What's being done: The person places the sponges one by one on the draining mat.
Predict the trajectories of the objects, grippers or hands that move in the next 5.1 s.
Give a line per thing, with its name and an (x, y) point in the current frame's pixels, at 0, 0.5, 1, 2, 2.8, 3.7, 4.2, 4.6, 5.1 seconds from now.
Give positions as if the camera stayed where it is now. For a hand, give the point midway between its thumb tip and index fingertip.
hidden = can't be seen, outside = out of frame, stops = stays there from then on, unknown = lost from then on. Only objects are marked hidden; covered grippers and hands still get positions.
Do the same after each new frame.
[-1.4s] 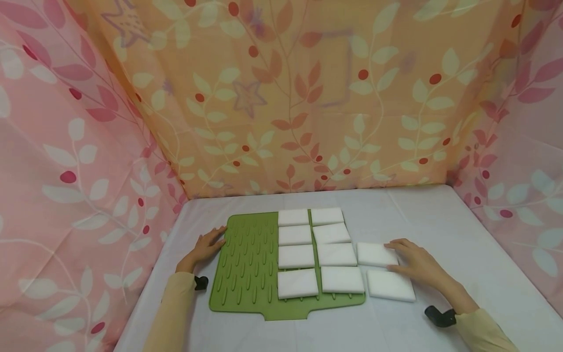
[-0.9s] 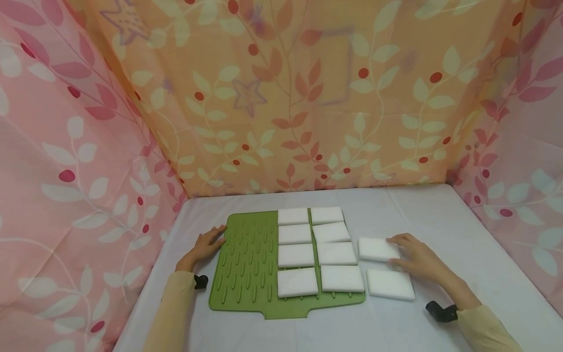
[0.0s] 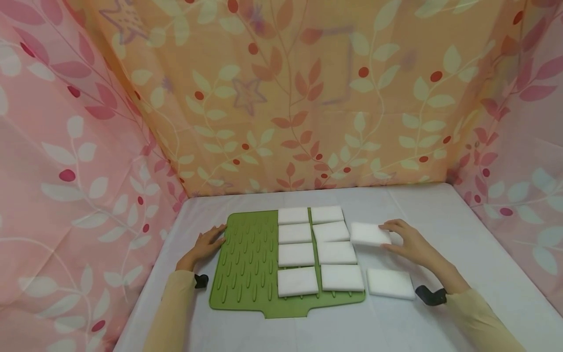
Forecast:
white rectangular sponge: (371, 235) (360, 231) (344, 230) (311, 230) (292, 233) (266, 236) (256, 240) stops
right hand: (381, 239) (370, 234) (354, 233) (319, 231) (297, 235) (272, 238) (261, 240) stops

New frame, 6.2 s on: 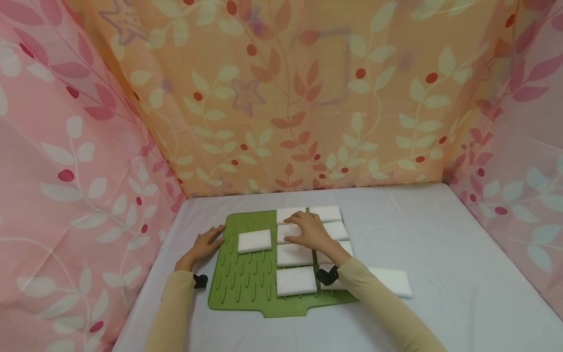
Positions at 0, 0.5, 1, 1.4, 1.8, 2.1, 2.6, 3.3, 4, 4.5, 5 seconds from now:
right hand: (283, 231) (297, 234) (312, 237) (324, 241) (336, 245) (346, 248) (361, 256) (382, 273) (392, 284) (396, 284) (398, 276)

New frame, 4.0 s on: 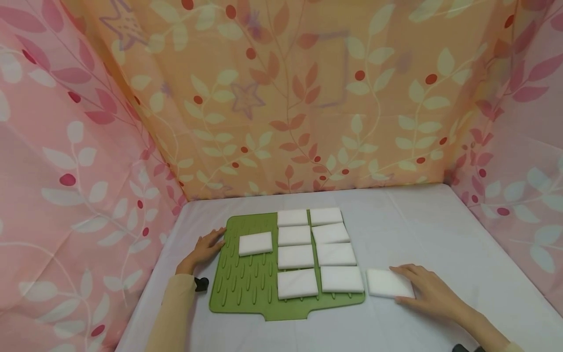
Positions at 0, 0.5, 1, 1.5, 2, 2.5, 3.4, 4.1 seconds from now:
white rectangular sponge: (391, 284) (394, 283) (393, 276) (380, 269) (366, 263) (345, 263) (303, 266) (280, 275)
right hand: (393, 286) (397, 286) (399, 278) (388, 271) (371, 265) (350, 263) (308, 266) (284, 274)

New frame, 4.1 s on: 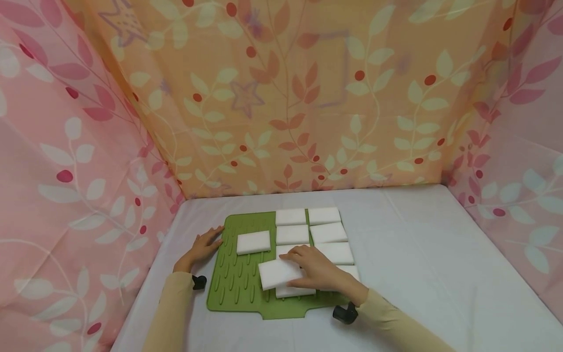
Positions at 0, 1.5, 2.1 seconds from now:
white rectangular sponge: (281, 273) (250, 277) (250, 276)
right hand: (282, 273) (249, 278) (252, 276)

